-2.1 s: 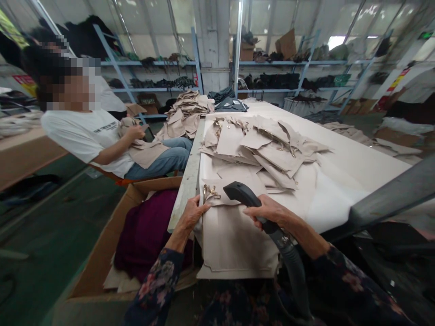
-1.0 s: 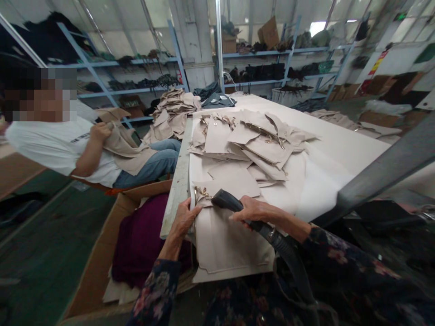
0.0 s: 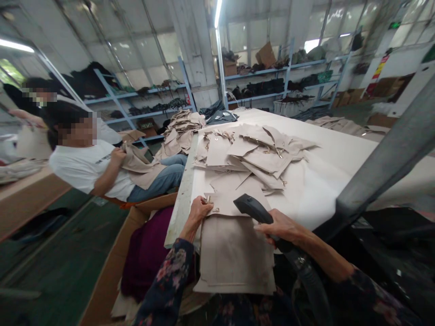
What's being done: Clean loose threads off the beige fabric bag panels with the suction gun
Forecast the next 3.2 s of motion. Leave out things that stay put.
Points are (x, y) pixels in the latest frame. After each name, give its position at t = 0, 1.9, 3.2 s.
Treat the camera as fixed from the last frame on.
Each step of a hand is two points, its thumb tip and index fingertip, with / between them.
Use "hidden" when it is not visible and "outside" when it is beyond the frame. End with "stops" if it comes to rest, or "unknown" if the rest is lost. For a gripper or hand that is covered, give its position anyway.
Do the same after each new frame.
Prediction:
black suction gun with hose: (258, 211) (335, 280) (276, 220)
beige zippered bag panel: (236, 243) hidden (230, 195)
right hand: (255, 228)/(263, 231) outside (274, 239)/(285, 246)

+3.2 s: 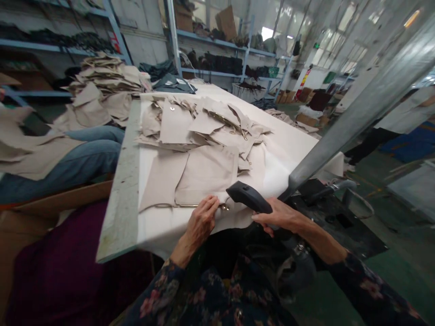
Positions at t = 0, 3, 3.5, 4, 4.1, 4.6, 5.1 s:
black suction gun with hose: (252, 199) (276, 221) (278, 242) (265, 219) (264, 209) (217, 206) (186, 210)
beige zippered bag panel: (198, 177) hidden hidden hidden (196, 185) (207, 182) (208, 183)
right hand: (252, 217)/(260, 221) (274, 257)/(283, 256) (283, 282)/(288, 277) (267, 246)/(270, 245) (266, 235)/(269, 235) (225, 228)/(232, 227) (194, 235)/(202, 231)

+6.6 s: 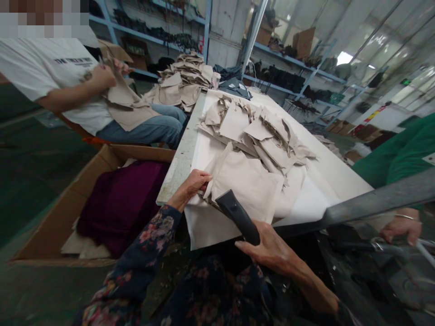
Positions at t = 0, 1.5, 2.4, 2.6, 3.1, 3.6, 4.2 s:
black suction gun with hose: (239, 216) (278, 236) (289, 190) (302, 191) (292, 184) (276, 214) (276, 200)
beige zippered bag panel: (245, 186) (235, 179) (240, 188) (246, 189) (244, 186) (242, 190) (233, 189)
left hand: (216, 179)/(212, 183) (216, 185)/(218, 192) (260, 186)/(255, 189) (262, 182)/(258, 185) (262, 187)/(255, 188) (258, 193)/(252, 193) (249, 193)/(242, 192)
right hand: (240, 240)/(246, 238) (277, 263)/(282, 264) (280, 210)/(284, 214) (290, 209)/(292, 215) (282, 202)/(286, 212) (274, 237)/(276, 238) (271, 221)/(275, 228)

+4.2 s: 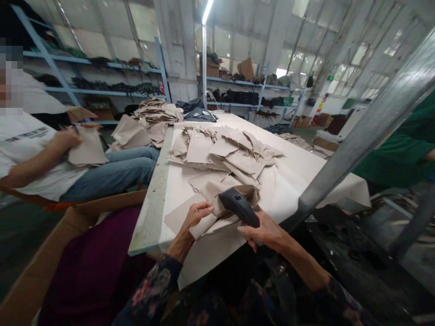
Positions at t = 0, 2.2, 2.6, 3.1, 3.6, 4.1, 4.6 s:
black suction gun with hose: (241, 207) hidden (260, 207) (257, 193) (248, 183) (266, 200) (248, 198)
beige zippered bag panel: (214, 208) (120, 224) stops
beige zippered bag panel: hidden (240, 161) (239, 169) (237, 168) (236, 170) (238, 172) (240, 171)
left hand: (217, 209)/(214, 210) (225, 166)/(223, 171) (227, 186)/(222, 194) (229, 186)/(232, 188) (225, 190)/(225, 193) (237, 178)/(233, 180) (232, 180)/(228, 187)

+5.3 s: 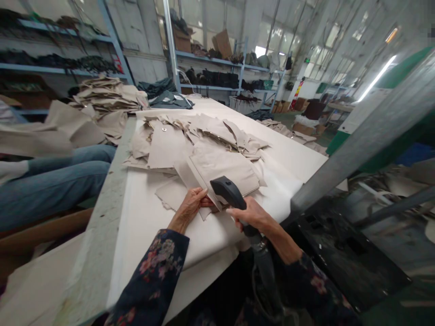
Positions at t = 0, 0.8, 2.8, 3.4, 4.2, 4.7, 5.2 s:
black suction gun with hose: (231, 195) (275, 201) (273, 225) (245, 218) (265, 188) (274, 215) (255, 236)
beige zippered bag panel: (221, 174) (218, 173) hidden (231, 184) (199, 171) (113, 124) (165, 210)
right hand: (228, 212)/(236, 219) (266, 213)/(273, 223) (270, 253)/(270, 251) (244, 245)/(246, 245) (256, 208)/(264, 219) (271, 245)/(271, 247) (258, 269)/(259, 265)

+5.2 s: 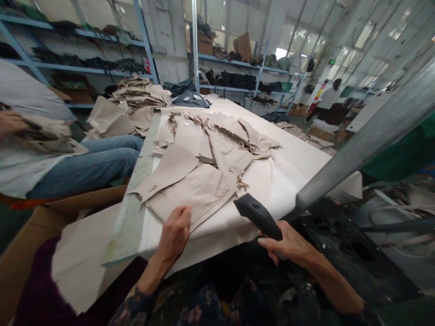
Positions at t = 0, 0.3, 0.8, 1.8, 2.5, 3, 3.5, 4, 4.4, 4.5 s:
black suction gun with hose: (259, 216) (237, 205) (250, 185) (206, 231) (190, 209) (182, 210) (184, 226) (225, 200) (254, 225) (250, 232)
beige zippered bag panel: (185, 187) (181, 186) (181, 187) (179, 190) (177, 185) (190, 192) (209, 204) (173, 209) (192, 200) (194, 202)
left hand: (190, 215)/(195, 208) (176, 218)/(175, 204) (176, 220)/(180, 207) (160, 231)/(173, 218) (142, 203)/(148, 195) (138, 198)/(145, 206) (143, 220)/(151, 229) (115, 179)/(130, 180) (178, 217)/(174, 202) (179, 219)/(174, 203)
right hand: (259, 241)/(260, 240) (237, 225)/(245, 229) (243, 201)/(251, 207) (210, 260)/(220, 256) (192, 231)/(200, 234) (183, 240)/(191, 239) (184, 251)/(197, 253) (220, 229)/(227, 232) (251, 268)/(253, 265) (248, 274)/(250, 270)

